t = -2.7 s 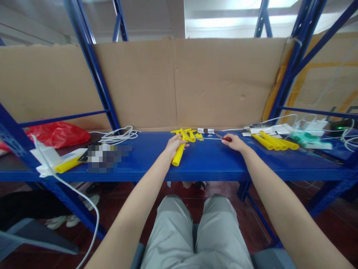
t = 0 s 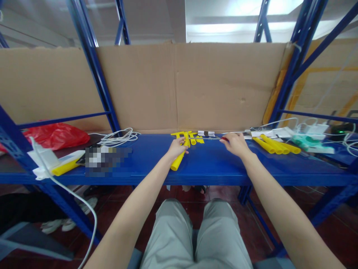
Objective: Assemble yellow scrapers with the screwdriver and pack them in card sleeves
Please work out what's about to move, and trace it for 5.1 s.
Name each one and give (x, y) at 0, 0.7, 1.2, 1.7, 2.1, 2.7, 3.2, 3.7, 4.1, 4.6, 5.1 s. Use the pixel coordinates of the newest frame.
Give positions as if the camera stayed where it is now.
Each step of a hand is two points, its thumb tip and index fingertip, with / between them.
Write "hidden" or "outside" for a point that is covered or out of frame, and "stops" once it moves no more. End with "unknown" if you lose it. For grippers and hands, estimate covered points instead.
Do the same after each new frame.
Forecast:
red-handled screwdriver: (216, 139) (213, 142) stops
right hand: (221, 139)/(221, 139) (217, 144)/(219, 144) (218, 145)/(219, 143) (217, 145)/(218, 143) (215, 146)/(216, 143) stops

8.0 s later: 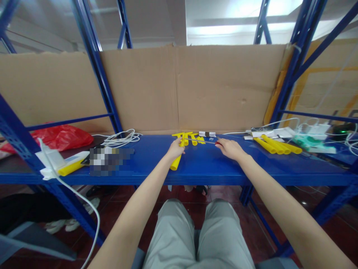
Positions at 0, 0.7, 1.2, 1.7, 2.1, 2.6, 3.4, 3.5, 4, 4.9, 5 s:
yellow plastic scraper: (178, 159) (178, 159) (178, 159) (178, 159) (178, 159) (177, 159) (179, 159) (179, 159) (183, 163) (192, 151) (190, 154)
red-handled screwdriver: (213, 143) (213, 143) (213, 143) (213, 144) (213, 144) (213, 143) (213, 144) (214, 145) (219, 145) stops
left hand: (183, 148)/(184, 137) (184, 148)/(185, 137) (184, 148)/(185, 137) (184, 148)/(185, 138) (184, 148)/(186, 138) (185, 148)/(185, 138) (186, 148)/(186, 137) (186, 148)/(186, 137) (189, 151)/(192, 141) (192, 153)/(193, 149) (192, 153)/(193, 149)
right hand: (216, 144)/(216, 144) (218, 144)/(218, 145) (217, 144)/(216, 144) (218, 145)/(218, 144) (217, 145)/(217, 144) (216, 144)/(216, 144) (217, 147)/(217, 146) (217, 146)/(217, 146) (224, 146)/(222, 145) (227, 146)/(224, 145) (227, 146)/(224, 145)

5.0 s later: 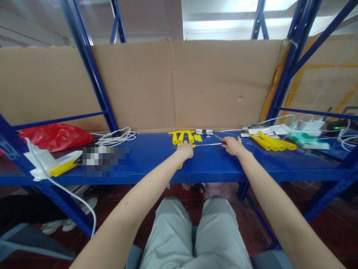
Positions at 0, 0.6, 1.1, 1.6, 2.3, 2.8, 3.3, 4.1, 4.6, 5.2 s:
black and white card sleeve: hidden hidden hidden hidden (203, 131) (204, 131) (213, 125) (221, 136) stops
left hand: (189, 151)/(190, 147) (178, 141)/(181, 138) (180, 143)/(184, 141) (182, 143)/(185, 142) stops
right hand: (224, 144)/(221, 143) (227, 145)/(225, 145) (223, 144)/(219, 139) (217, 142)/(215, 138) (207, 133)/(206, 131) (204, 133)/(205, 131) (214, 127)/(214, 124) (221, 139)/(220, 135) (225, 137)/(228, 135) (223, 137)/(228, 137)

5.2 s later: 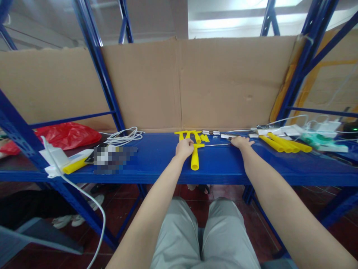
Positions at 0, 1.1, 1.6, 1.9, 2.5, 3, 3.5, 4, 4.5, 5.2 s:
yellow plastic scraper: (195, 156) (195, 156) (195, 156) (193, 157) (193, 152) (189, 149) (182, 139) (182, 136) (187, 136) (193, 139)
black and white card sleeve: (229, 137) (196, 129) (205, 127) (205, 128) (207, 127) (207, 127) (200, 132) (199, 135) (198, 138) (197, 138)
left hand: (190, 145)/(194, 144) (190, 137)/(191, 136) (192, 142)/(191, 145) (199, 150)/(193, 154) (199, 146)/(194, 148) (194, 142)/(193, 140) (178, 133)/(179, 131) (180, 133)/(181, 133) (186, 133)/(185, 131) (183, 132)/(187, 132)
right hand: (231, 137)/(236, 138) (205, 131)/(203, 123) (211, 127)/(213, 131) (212, 127)/(214, 132) (213, 126)/(215, 131) (213, 126)/(215, 131) (208, 130)/(210, 133) (206, 134)/(206, 136) (204, 136)/(204, 137) (204, 137)/(205, 139)

